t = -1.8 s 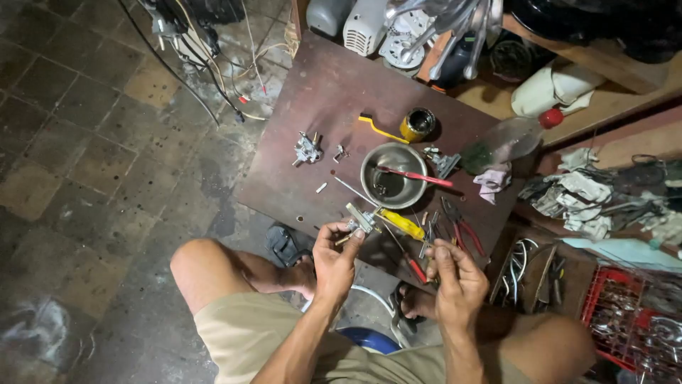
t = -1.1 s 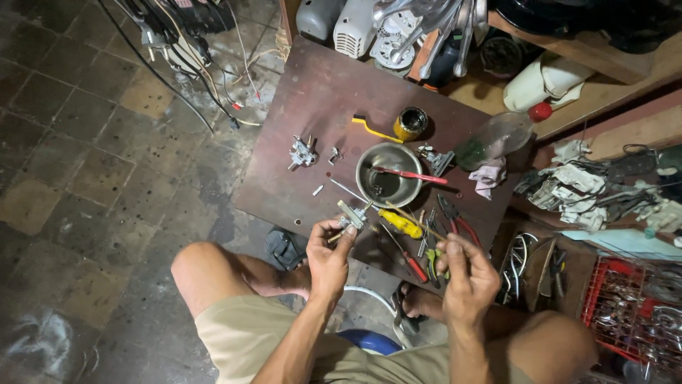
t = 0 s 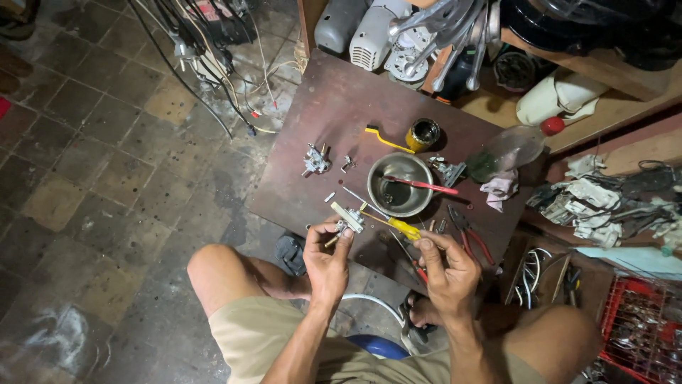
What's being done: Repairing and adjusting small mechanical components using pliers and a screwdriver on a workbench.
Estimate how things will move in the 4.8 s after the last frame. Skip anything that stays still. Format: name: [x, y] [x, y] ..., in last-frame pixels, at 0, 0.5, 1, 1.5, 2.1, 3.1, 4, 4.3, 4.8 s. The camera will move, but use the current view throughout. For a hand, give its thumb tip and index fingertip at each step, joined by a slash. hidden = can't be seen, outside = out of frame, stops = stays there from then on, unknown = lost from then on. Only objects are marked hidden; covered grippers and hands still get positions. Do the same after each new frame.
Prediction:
metal gas valve with bracket and brass stem: [347, 219] [341, 221] [331, 227] [387, 259] [406, 283] [395, 278] [389, 276] stops
thin applicator stick: [392, 226] [414, 179] [430, 145] hidden hidden hidden [432, 148] stops
left hand: [348, 232]/[338, 231] [343, 231]/[330, 230] [329, 240]/[320, 236] [381, 264]/[373, 252] [401, 289]/[394, 276] [388, 284]/[383, 272] [383, 282]/[378, 269] stops
right hand: [426, 242]/[422, 234] [460, 201]/[460, 193] [426, 151]/[447, 130] [422, 260]/[399, 258] [434, 288]/[411, 273] [423, 284]/[408, 267] [419, 284]/[401, 266] [417, 284]/[402, 266] [411, 282]/[399, 266]

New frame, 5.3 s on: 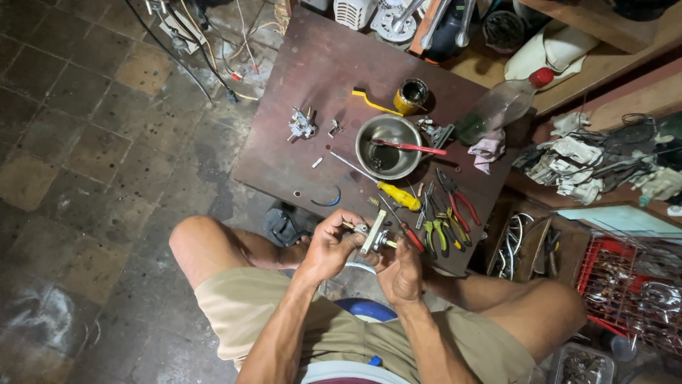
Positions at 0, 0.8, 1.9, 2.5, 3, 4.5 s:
metal gas valve with bracket and brass stem: [375, 234] [328, 235] [308, 231] [328, 241] [326, 241] [320, 243]
small white ceramic igniter piece: [317, 162] [317, 162] [319, 194] [331, 224] [322, 226] [305, 219]
left hand: [367, 235]/[364, 223] [318, 216]/[332, 220] [303, 218]/[305, 204] [324, 219]/[328, 217] [310, 216]/[315, 221] [293, 214]/[304, 214]
right hand: [400, 239]/[387, 223] [349, 239]/[340, 237] [324, 202]/[327, 193] [329, 236]/[332, 216] [338, 233]/[335, 223] [327, 233]/[324, 223]

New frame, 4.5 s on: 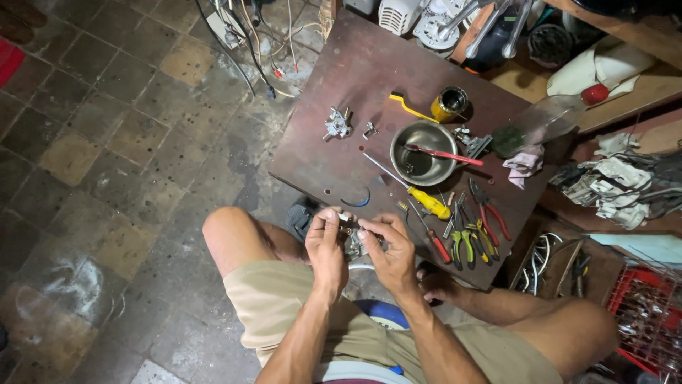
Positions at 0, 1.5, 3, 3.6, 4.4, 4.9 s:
metal gas valve with bracket and brass stem: [353, 241] [372, 257] [377, 257] [374, 255] [379, 259] [376, 260]
small white ceramic igniter piece: [344, 217] [371, 233] [372, 227] [368, 223] stops
left hand: [330, 210]/[340, 211] [359, 227]/[362, 223] [364, 225]/[369, 221] [360, 219]/[367, 216] [383, 228]/[376, 220] [368, 225]/[369, 221]
right hand: [362, 232]/[361, 222] [384, 237]/[379, 234] [386, 230]/[384, 230] [378, 228]/[379, 226] [392, 229]/[389, 230] [386, 230]/[383, 230]

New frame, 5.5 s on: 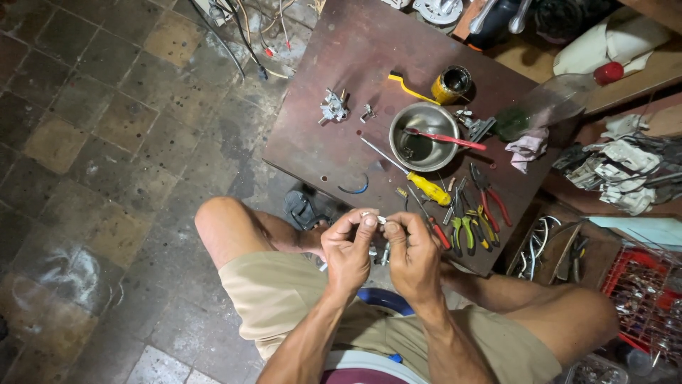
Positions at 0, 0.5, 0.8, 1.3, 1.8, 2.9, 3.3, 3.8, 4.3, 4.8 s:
metal gas valve with bracket and brass stem: [378, 252] [378, 251] [383, 238] [377, 222] [366, 204] [355, 182] [329, 185] [336, 190] [337, 185] [341, 186]
small white ceramic igniter piece: [379, 220] [378, 220] [389, 193] [387, 184] hidden [340, 163] stops
yellow-handled screwdriver: [412, 177] [412, 177] [412, 177] [412, 177] [412, 177] [412, 177] [407, 179] [380, 169] stops
left hand: [375, 217]/[379, 215] [374, 215]/[376, 215] [359, 205]/[372, 195] [365, 215]/[369, 202] [362, 205]/[359, 197] [355, 183]/[350, 170] [325, 187]/[321, 175] [335, 193]/[328, 180] [347, 192]/[333, 174] [346, 192]/[334, 174]
right hand: [391, 221]/[385, 222] [388, 221]/[382, 224] [401, 203]/[394, 206] [391, 193]/[390, 192] [399, 211]/[406, 202] [444, 205]/[450, 188] [422, 199]/[423, 182] [398, 185]/[397, 170] [459, 203]/[463, 192] [489, 216]/[500, 206]

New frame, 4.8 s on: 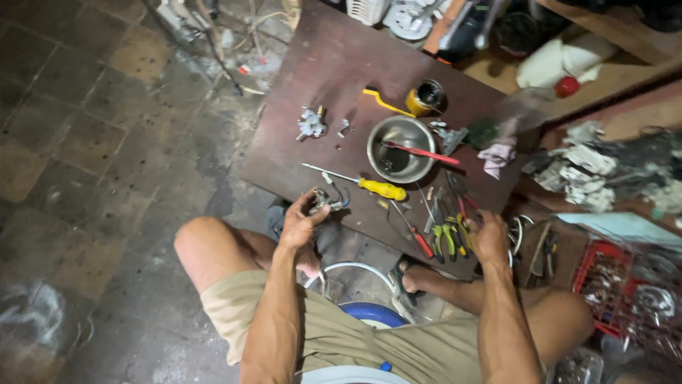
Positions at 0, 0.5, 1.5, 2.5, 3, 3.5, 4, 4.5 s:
red-handled pliers: [461, 196] [459, 197] [361, 252] [356, 247] [353, 239] stops
right hand: [468, 220]/[477, 210] [465, 226]/[470, 199] [363, 266]/[364, 249] [358, 275]/[357, 250] [357, 266]/[359, 239] [355, 264]/[363, 237] stops

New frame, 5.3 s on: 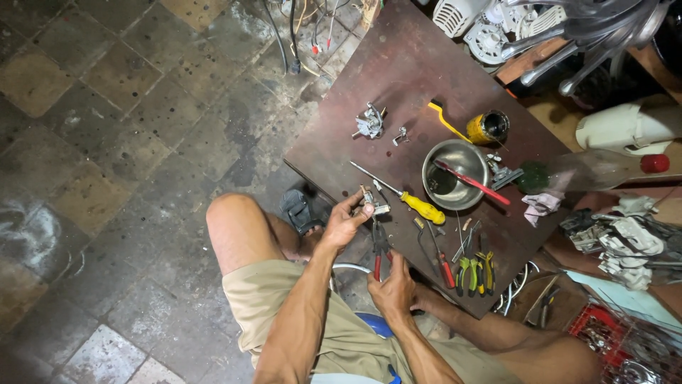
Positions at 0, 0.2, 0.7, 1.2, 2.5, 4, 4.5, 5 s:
red-handled pliers: [380, 247] [380, 247] [380, 246] [380, 247] [380, 249] [377, 252] [386, 256] [508, 249]
left hand: [374, 207]/[366, 187] [374, 207]/[367, 187] [373, 208]/[365, 188] [374, 207]/[366, 187] [375, 209]/[368, 188] [374, 210]/[370, 189] [369, 210]/[369, 188] [348, 202]/[370, 193]
right hand: [372, 275]/[391, 251] [370, 276]/[391, 252] [369, 276]/[390, 253] [369, 275]/[390, 254] [366, 277]/[379, 260] [362, 279]/[375, 265] [388, 277]/[384, 249] [495, 253]/[502, 252]

